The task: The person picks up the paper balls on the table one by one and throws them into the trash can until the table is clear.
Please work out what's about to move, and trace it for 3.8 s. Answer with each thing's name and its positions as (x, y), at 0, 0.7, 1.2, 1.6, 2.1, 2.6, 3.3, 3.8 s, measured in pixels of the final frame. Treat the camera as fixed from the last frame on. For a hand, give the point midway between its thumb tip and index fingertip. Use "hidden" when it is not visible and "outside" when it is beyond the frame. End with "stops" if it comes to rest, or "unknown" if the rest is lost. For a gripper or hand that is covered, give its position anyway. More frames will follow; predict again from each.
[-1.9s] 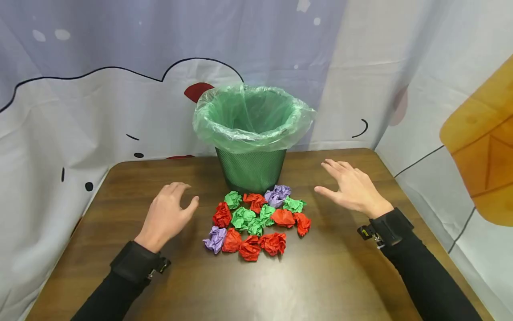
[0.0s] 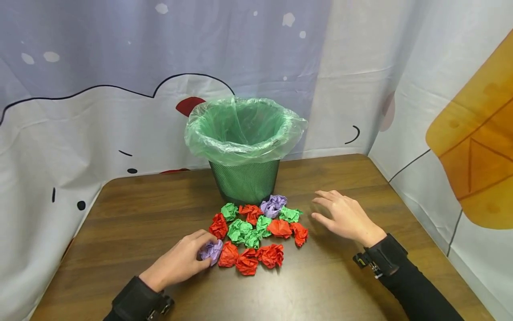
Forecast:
purple crumpled paper ball: (212, 251) (204, 238) (197, 210) (195, 189) (193, 159) (191, 124) (203, 85) (203, 78)
left hand: (215, 249) (204, 235) (195, 208) (192, 188) (188, 158) (185, 124) (198, 86) (202, 78)

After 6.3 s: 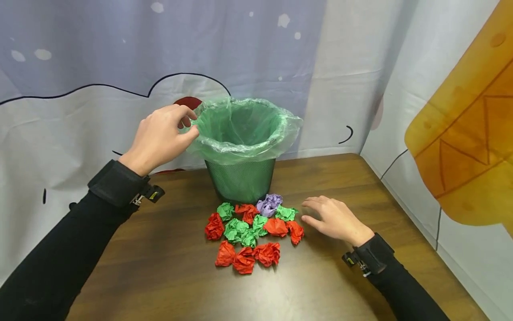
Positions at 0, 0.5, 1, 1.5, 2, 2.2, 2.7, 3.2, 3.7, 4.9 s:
red crumpled paper ball: (296, 232) (296, 232) (296, 232) (296, 232) (296, 232) (296, 232) (295, 231) (300, 228) (302, 223) (304, 211)
red crumpled paper ball: (276, 227) (276, 227) (276, 227) (276, 227) (276, 227) (276, 227) (276, 227) (279, 229) (280, 230) (291, 227)
left hand: (193, 125) (177, 147) (176, 176) (180, 190) (180, 203) (181, 206) (181, 210) (182, 212) stops
right hand: (299, 211) (299, 212) (296, 213) (292, 216) (290, 219) (289, 220) (290, 221) (292, 223) (295, 221) (299, 211)

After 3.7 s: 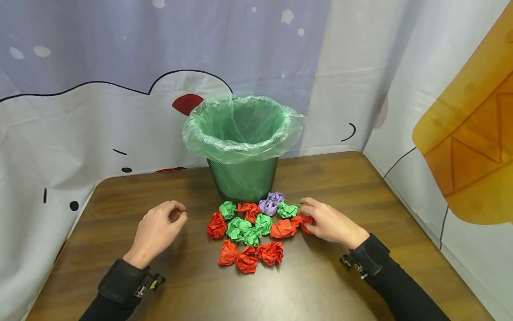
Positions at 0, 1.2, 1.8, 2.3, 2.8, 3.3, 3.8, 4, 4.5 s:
red crumpled paper ball: (305, 222) (308, 210) (307, 204) (307, 206) (307, 196) (310, 169) (309, 147) (307, 140) (298, 121)
red crumpled paper ball: (283, 229) (294, 226) (295, 219) (295, 224) (302, 220) stops
left hand: (184, 212) (183, 214) (183, 213) (182, 214) (182, 216) (182, 219) stops
right hand: (298, 220) (302, 210) (302, 204) (302, 204) (303, 196) (307, 169) (306, 149) (304, 142) (295, 122)

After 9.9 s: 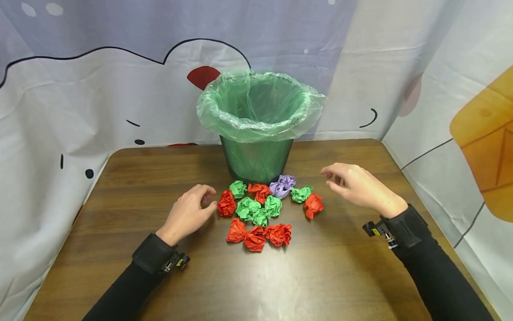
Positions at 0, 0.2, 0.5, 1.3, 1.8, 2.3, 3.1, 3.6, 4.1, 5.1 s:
red crumpled paper ball: (227, 204) (227, 204) (227, 204) (228, 207) (224, 203) (217, 197) (209, 175) (212, 160) (209, 136) (218, 82)
left hand: (214, 198) (218, 197) (225, 200) (226, 207) (223, 204) (216, 200) (208, 176) (209, 161) (206, 135) (215, 85)
right hand: (321, 179) (320, 181) (321, 184) (320, 187) (318, 189) (317, 190) (317, 193) (316, 195) stops

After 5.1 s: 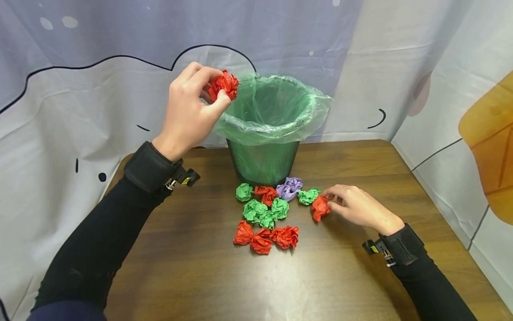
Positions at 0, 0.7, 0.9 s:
red crumpled paper ball: (223, 86) (232, 70) (237, 67)
left hand: (220, 89) (230, 74) (236, 71)

